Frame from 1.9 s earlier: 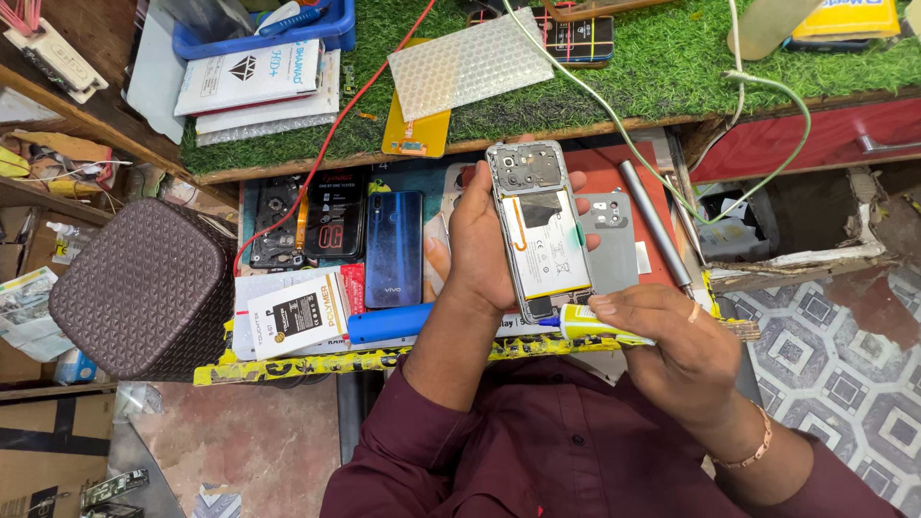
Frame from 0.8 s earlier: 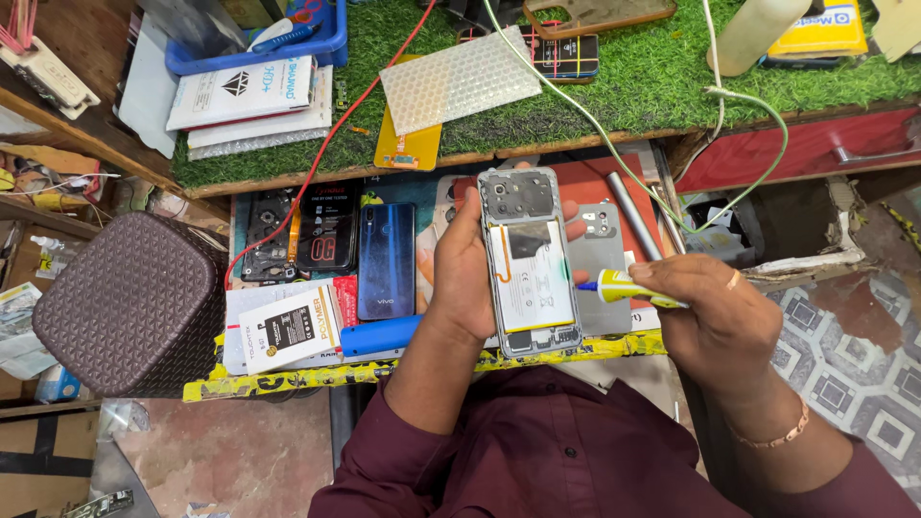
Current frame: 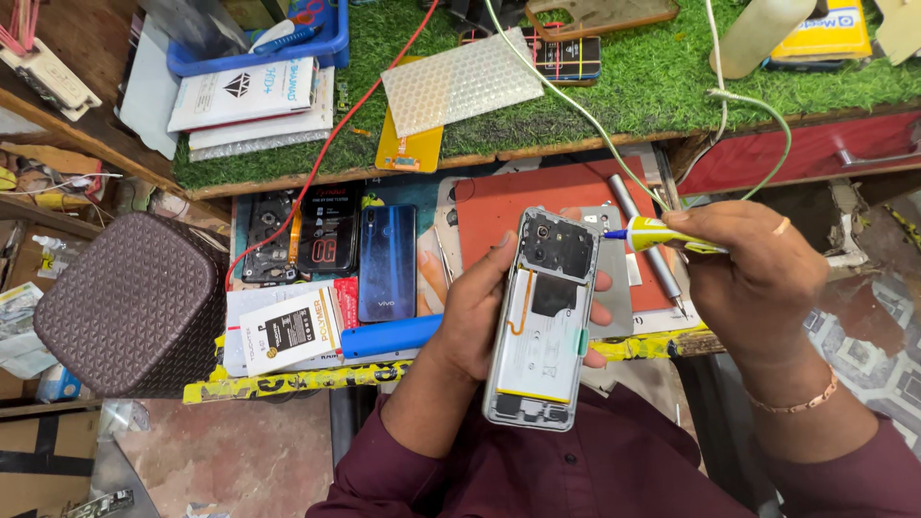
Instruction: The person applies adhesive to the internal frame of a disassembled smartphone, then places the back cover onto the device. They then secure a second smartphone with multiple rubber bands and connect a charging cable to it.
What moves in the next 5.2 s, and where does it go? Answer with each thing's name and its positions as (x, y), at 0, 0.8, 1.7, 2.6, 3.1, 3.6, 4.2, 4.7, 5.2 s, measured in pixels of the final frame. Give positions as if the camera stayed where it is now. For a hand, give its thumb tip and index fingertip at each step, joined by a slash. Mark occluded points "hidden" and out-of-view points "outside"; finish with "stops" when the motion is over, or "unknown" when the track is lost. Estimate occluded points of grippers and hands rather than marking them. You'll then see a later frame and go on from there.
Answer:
mint green smartphone: (543, 319) (543, 342) (507, 318) (516, 289) (529, 276) (541, 267) (547, 282) (559, 312) (580, 345)
yellow glue tube: (659, 236) (644, 233) (676, 91) (674, 53) stops
phone back cover: (612, 281) (612, 281) (612, 281) (585, 278) (663, 226) (607, 229) (539, 285) (558, 333) (590, 370)
left hand: (507, 229)/(581, 232) (538, 245)/(617, 261) (482, 236)/(559, 246) (465, 227)/(532, 213) (469, 204)/(523, 169) (465, 202)/(523, 157) (467, 231)/(530, 167) (536, 250)/(549, 201) (598, 310)/(599, 288)
right hand: (683, 223)/(680, 215) (681, 220)/(667, 211) (679, 98)/(692, 77) (577, 291)/(608, 204) (688, 216)/(644, 167) (599, 264)/(616, 176) (515, 302)/(531, 233) (554, 292)/(544, 257) (598, 286)/(583, 274)

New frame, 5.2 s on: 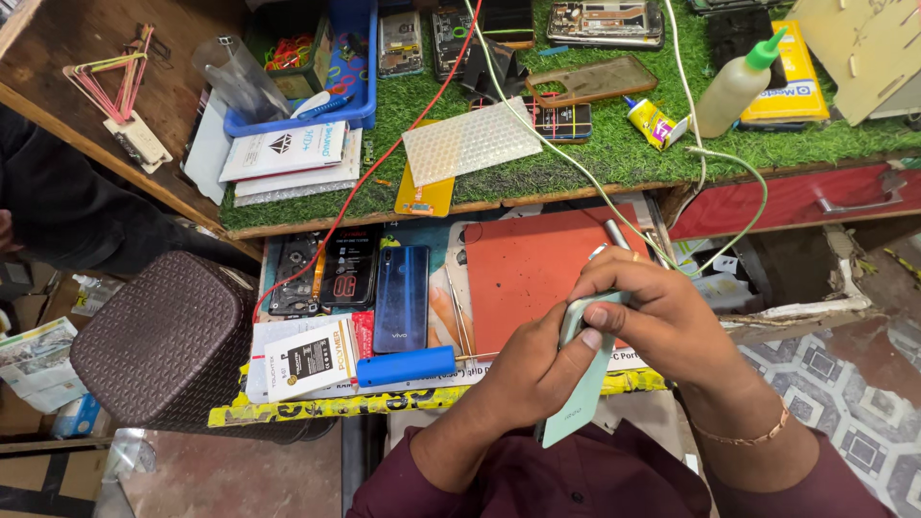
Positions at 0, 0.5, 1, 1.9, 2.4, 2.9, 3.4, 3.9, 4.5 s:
mint green smartphone: (578, 367) (563, 319) (537, 286) (556, 283) (563, 306) (577, 327) (585, 358) (587, 374) (576, 365)
phone back cover: (578, 367) (564, 318) (536, 287) (559, 286) (570, 310) (583, 331) (590, 362) (592, 377) (580, 368)
left hand: (593, 333)/(594, 316) (524, 252)/(566, 219) (478, 230)/(522, 200) (550, 274)/(556, 248) (574, 317)/(559, 274) (598, 341)/(592, 306) (597, 365)/(602, 327) (602, 359)/(602, 344) (588, 343)/(593, 336)
right hand: (592, 312)/(579, 303) (552, 331)/(546, 281) (542, 397)/(530, 337) (583, 366)/(563, 354) (608, 330)/(614, 309) (603, 317)/(651, 337) (617, 289)/(601, 270) (609, 286)/(605, 284) (615, 285)/(597, 283)

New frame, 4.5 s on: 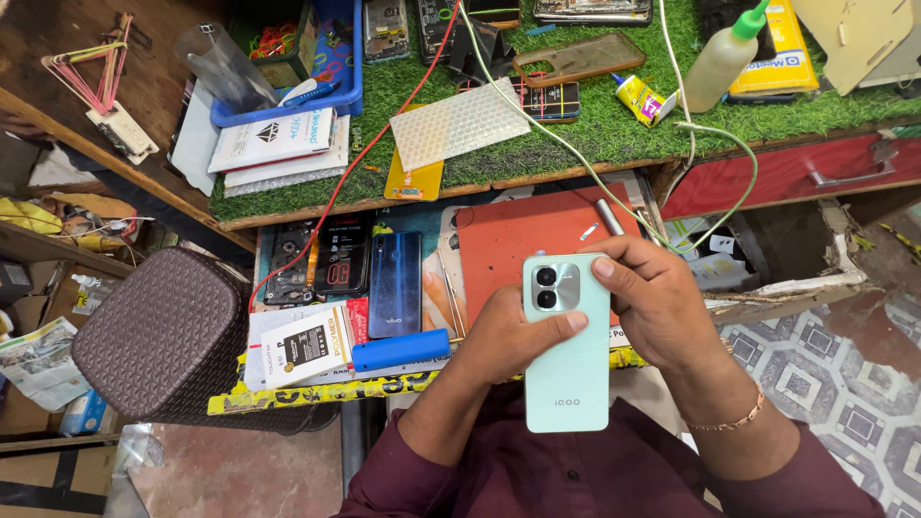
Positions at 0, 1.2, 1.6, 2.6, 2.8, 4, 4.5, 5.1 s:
mint green smartphone: (567, 342) (548, 265) (568, 275) (553, 246) (561, 244) (597, 201) (598, 224) (507, 248)
phone back cover: (567, 342) (548, 265) (568, 275) (553, 246) (561, 244) (597, 201) (598, 224) hidden
bunch of yellow rubber bands: hidden hidden hidden hidden hidden (518, 195) (566, 281) (566, 281)
left hand: (578, 319)/(584, 314) (527, 238)/(549, 246) (537, 305)/(537, 261) outside/(245, 1) outside (504, 202)/(514, 191) (542, 238)/(552, 195) (504, 230)/(472, 183)
right hand: (606, 262)/(588, 261) (566, 336)/(538, 322) (600, 307)/(570, 302) (609, 267)/(581, 249) (603, 267)/(587, 247) (639, 228)/(627, 209) (633, 240)/(614, 223) (558, 257)/(557, 250)

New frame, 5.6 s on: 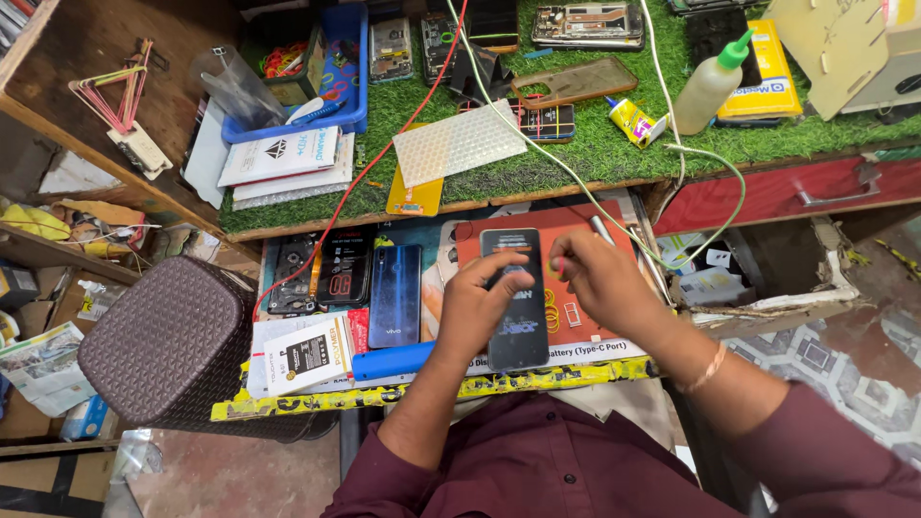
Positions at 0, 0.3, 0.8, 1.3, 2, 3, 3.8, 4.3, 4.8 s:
mint green smartphone: (514, 299) (525, 308) (527, 311) (560, 343) (564, 372) (597, 331) (554, 317) (568, 304) (595, 291)
orange rubber band: (560, 268) (545, 282) (554, 317) (626, 296) (632, 318) (647, 328) (594, 308) (592, 302) (685, 282)
left hand: (530, 279)/(523, 260) (541, 289)/(537, 280) (542, 296)/(539, 287) (578, 326)/(562, 262) (585, 330)/(591, 301) (572, 333)/(580, 309) (539, 310)/(539, 301) (580, 311)/(572, 260) (550, 303)/(546, 274)
right hand: (562, 265)/(560, 257) (556, 288)/(557, 269) (585, 344)/(559, 343) (613, 303)/(591, 279) (632, 313)/(605, 307) (618, 337)/(622, 314) (581, 319)/(572, 301) (586, 318)/(580, 292) (682, 281)/(655, 278)

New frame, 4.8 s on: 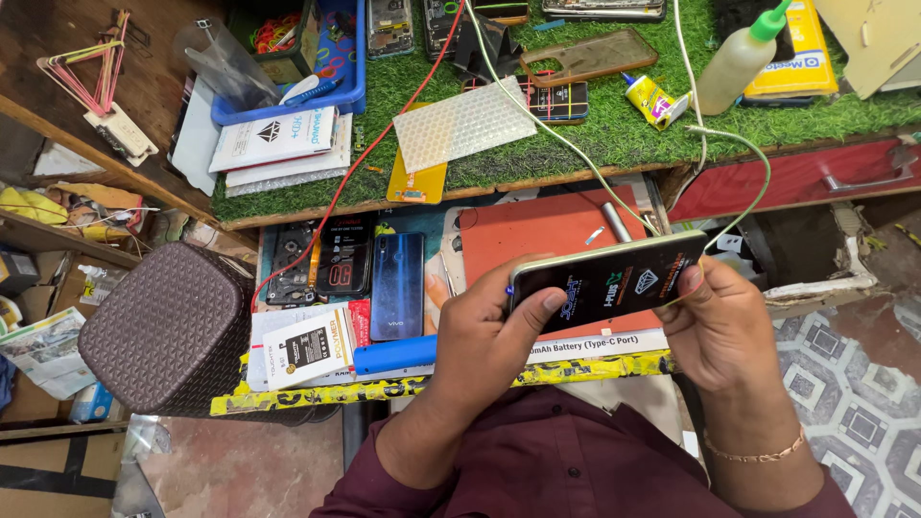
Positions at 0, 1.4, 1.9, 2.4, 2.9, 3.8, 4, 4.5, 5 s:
mint green smartphone: (607, 283) (613, 320) (606, 319) (612, 334) (609, 331) (604, 322) (603, 322) (580, 300) (573, 297)
orange rubber band: (704, 273) (709, 310) (692, 311) (702, 324) (714, 321) (725, 327) (713, 324) (639, 291) (643, 289)
left hand: (558, 298)/(555, 267) (578, 335)/(528, 317) (578, 334)/(534, 318) (561, 356)/(525, 337) (548, 349)/(540, 311) (528, 326)/(521, 293) (529, 324)/(522, 297) (573, 314)/(563, 274) (541, 312)/(525, 292)
right hand: (701, 272)/(671, 268) (699, 318)/(682, 301) (685, 321)/(663, 305) (691, 335)/(673, 316) (693, 339)/(682, 322) (693, 332)/(691, 314) (685, 326)/(684, 314) (614, 303)/(618, 288) (618, 311)/(622, 273)

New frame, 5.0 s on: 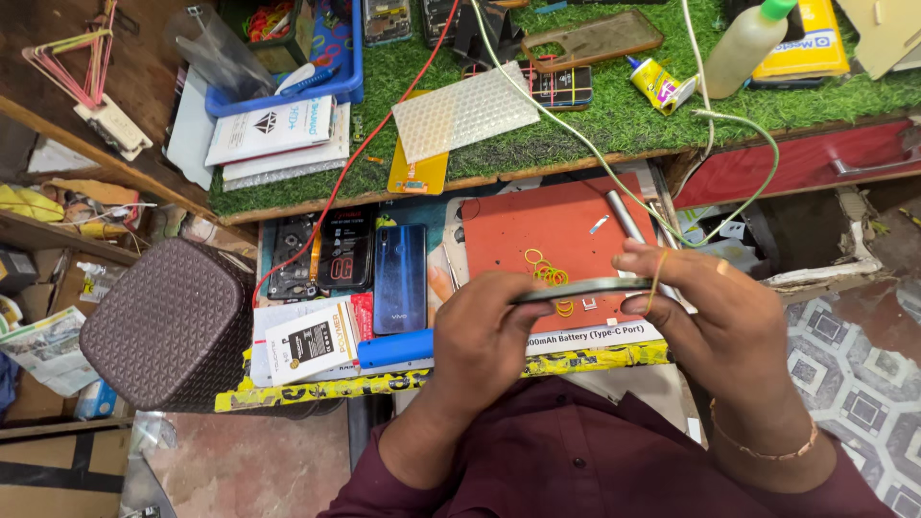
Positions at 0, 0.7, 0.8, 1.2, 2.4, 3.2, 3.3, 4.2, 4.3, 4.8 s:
mint green smartphone: (583, 291) (587, 313) (582, 313) (549, 306) (569, 305) (578, 334) (577, 332) (584, 324) (583, 323) (581, 270)
orange rubber band: (655, 282) (633, 297) (625, 299) (579, 316) hidden hidden hidden hidden hidden hidden
left hand: (549, 306)/(534, 286) (568, 323)/(559, 291) (568, 322)/(556, 292) (530, 308)/(525, 280) (552, 318)/(535, 296) (576, 333)/(558, 311) (574, 331)/(557, 307) (561, 330)/(564, 299) (560, 327)/(562, 296) (526, 304)/(454, 245)
right hand: (629, 304)/(634, 265) (610, 317)/(615, 286) (601, 323)/(610, 291) (561, 358)/(568, 303) (630, 318)/(618, 278) (580, 344)/(581, 312) (583, 352)/(577, 319) (582, 337)/(585, 311) (579, 328)/(582, 302) (715, 246)/(677, 244)

